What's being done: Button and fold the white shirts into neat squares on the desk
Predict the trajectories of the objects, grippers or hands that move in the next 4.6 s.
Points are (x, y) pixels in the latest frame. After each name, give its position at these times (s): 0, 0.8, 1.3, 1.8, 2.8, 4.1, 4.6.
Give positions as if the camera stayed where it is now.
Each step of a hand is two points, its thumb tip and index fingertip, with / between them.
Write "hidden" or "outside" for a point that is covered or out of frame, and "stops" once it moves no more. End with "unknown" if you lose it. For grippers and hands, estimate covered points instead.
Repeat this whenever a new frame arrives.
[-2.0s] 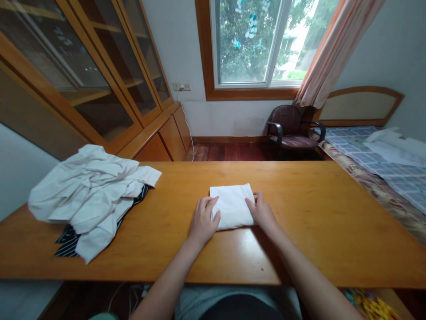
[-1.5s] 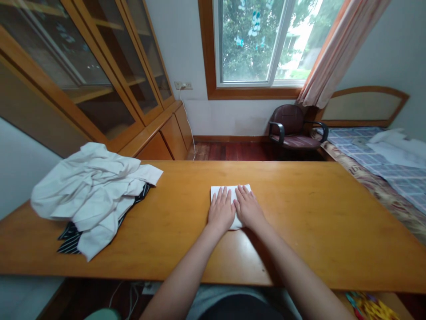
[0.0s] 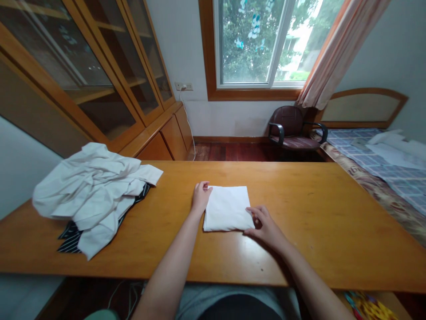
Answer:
left hand: (210, 188)/(209, 184) (215, 226)/(208, 206) (213, 221)/(211, 206) (239, 206)/(238, 193) (224, 193)/(221, 184) (219, 219)/(220, 202) (214, 219)/(225, 207)
right hand: (245, 230)/(246, 210) (250, 215)/(250, 206) (252, 214)/(252, 207) (251, 215)/(253, 205) (232, 194)/(228, 186) (251, 210)/(248, 198) (252, 218)/(243, 211)

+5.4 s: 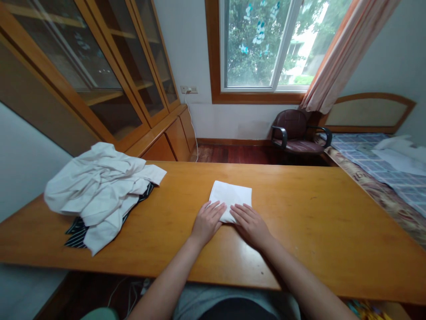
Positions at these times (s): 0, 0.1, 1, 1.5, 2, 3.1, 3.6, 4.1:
folded white shirt: (230, 201) (230, 201) (232, 203) (229, 205) (230, 206) (234, 207) (240, 204) (234, 210)
left hand: (221, 219)/(229, 207) (220, 219)/(228, 207) (218, 215)/(223, 211) (224, 199)/(223, 188) (224, 198)/(222, 187) (212, 201)/(218, 194) (219, 213)/(219, 196) (216, 206)/(215, 192)
right hand: (237, 223)/(228, 213) (238, 221)/(227, 214) (262, 212)/(255, 204) (229, 198)/(230, 188) (236, 197)/(240, 186) (255, 220)/(244, 207) (258, 196)/(254, 200) (246, 194)/(249, 184)

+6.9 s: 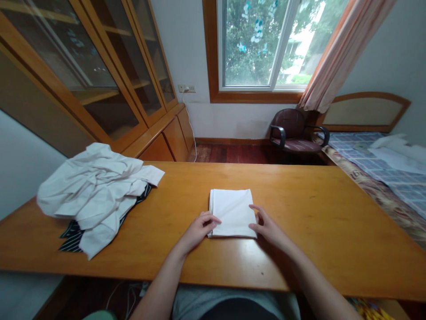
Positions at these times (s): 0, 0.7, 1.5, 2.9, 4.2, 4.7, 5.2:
folded white shirt: (232, 212) (234, 213) (234, 213) (230, 213) (233, 211) (248, 189) (236, 205)
left hand: (217, 224)/(220, 225) (225, 201)/(229, 191) (222, 201)/(218, 189) (216, 200)/(213, 189) (216, 196)/(203, 178) (207, 192)/(202, 182) (214, 197)/(219, 192)
right hand: (251, 224)/(249, 207) (242, 198)/(238, 191) (245, 203)/(247, 194) (244, 232)/(240, 212) (246, 222)/(244, 206) (264, 203)/(260, 201) (245, 229)/(238, 226)

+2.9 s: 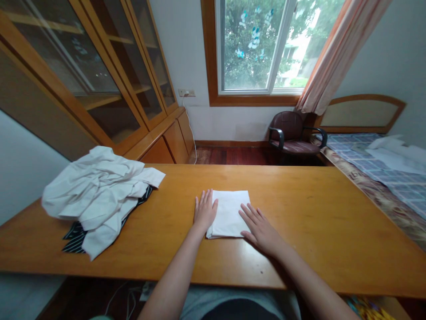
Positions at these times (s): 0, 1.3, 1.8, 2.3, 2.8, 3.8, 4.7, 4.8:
folded white shirt: (230, 213) (233, 211) (247, 189) (235, 205) (236, 205) (235, 205) (242, 202) (247, 201)
left hand: (216, 201)/(212, 190) (215, 197)/(203, 180) (206, 193)/(202, 183) (214, 198)/(219, 192) (232, 195)/(231, 186) (213, 200)/(215, 190) (205, 203)/(206, 194) (205, 203)/(206, 194)
right hand: (243, 232)/(239, 212) (245, 221)/(243, 206) (262, 202)/(258, 200) (244, 228)/(237, 226) (236, 200)/(237, 191) (253, 200)/(253, 190) (223, 205)/(226, 191) (229, 205)/(230, 191)

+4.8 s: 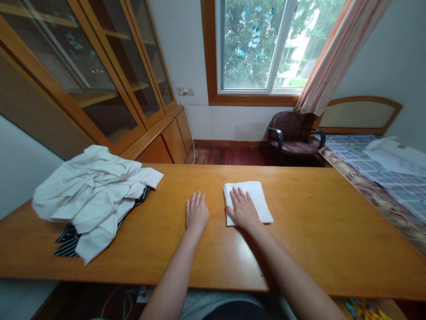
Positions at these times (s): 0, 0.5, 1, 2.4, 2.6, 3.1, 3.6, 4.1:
folded white shirt: (247, 203) (264, 203) (297, 203) (323, 203) stops
left hand: (204, 204)/(205, 195) (204, 204)/(205, 195) (205, 204)/(205, 195) (205, 204)/(204, 195) (205, 204)/(205, 195) (205, 205)/(205, 195) (177, 194)/(178, 187) (135, 179)/(132, 176)
right hand: (229, 206)/(230, 192) (239, 208)/(240, 195) (272, 203)/(272, 194) (301, 211)/(295, 200) (301, 211)/(295, 200) (294, 207)/(293, 199) (260, 214)/(256, 205) (259, 214)/(255, 206)

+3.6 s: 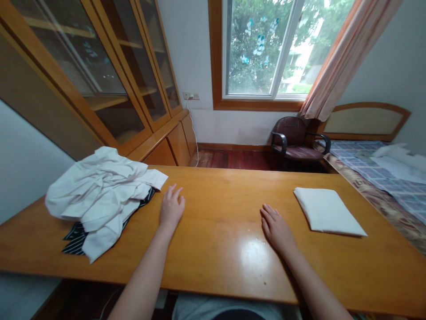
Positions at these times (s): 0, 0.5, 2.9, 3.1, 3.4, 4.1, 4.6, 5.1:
crumpled white shirt: (101, 183) (100, 183) (222, 212) (222, 215) (221, 227) (224, 236) (223, 236) (228, 228)
left hand: (181, 196)/(182, 189) (141, 180)/(139, 177) (193, 210)/(187, 196) (188, 206)/(190, 200) (198, 219)/(197, 221) (199, 206)/(206, 200) (193, 206)/(196, 204) (187, 200)/(191, 195)

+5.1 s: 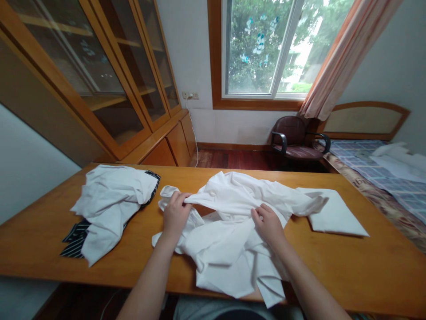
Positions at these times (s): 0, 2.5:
left hand: (188, 201)/(192, 196) (191, 207)/(190, 209)
right hand: (253, 210)/(254, 220) (273, 196)/(268, 198)

